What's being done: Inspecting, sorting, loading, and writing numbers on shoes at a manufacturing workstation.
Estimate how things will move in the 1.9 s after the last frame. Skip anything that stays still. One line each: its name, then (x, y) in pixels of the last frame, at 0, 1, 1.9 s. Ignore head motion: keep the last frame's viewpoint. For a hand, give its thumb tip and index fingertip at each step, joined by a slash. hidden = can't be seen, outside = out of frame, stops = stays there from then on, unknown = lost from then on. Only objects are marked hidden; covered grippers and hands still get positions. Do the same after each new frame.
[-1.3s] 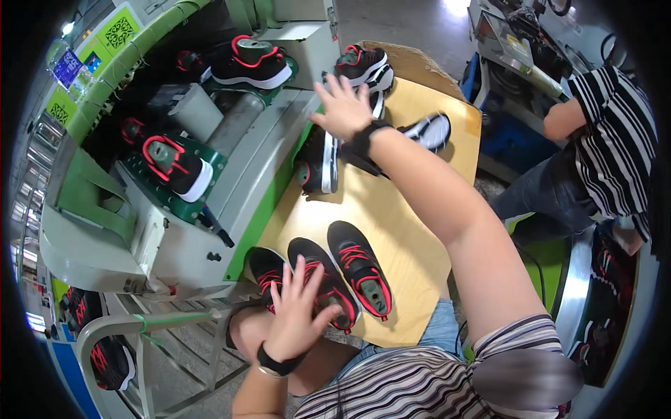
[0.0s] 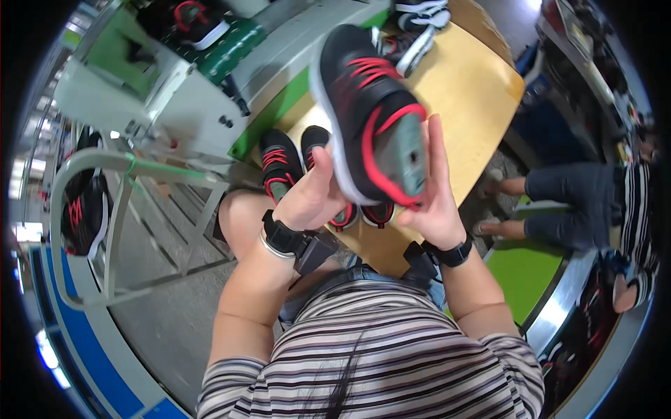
black sneaker with red laces and white sole: (367, 115) (255, 50) (234, 36)
black sneaker with red laces and white sole: (376, 212) (404, 64) (373, 99)
left hand: (318, 150)/(363, 127) (267, 66)/(280, 49) (263, 83)/(269, 56)
right hand: (390, 211)/(429, 120) (441, 89)/(447, 73) (378, 29)/outside

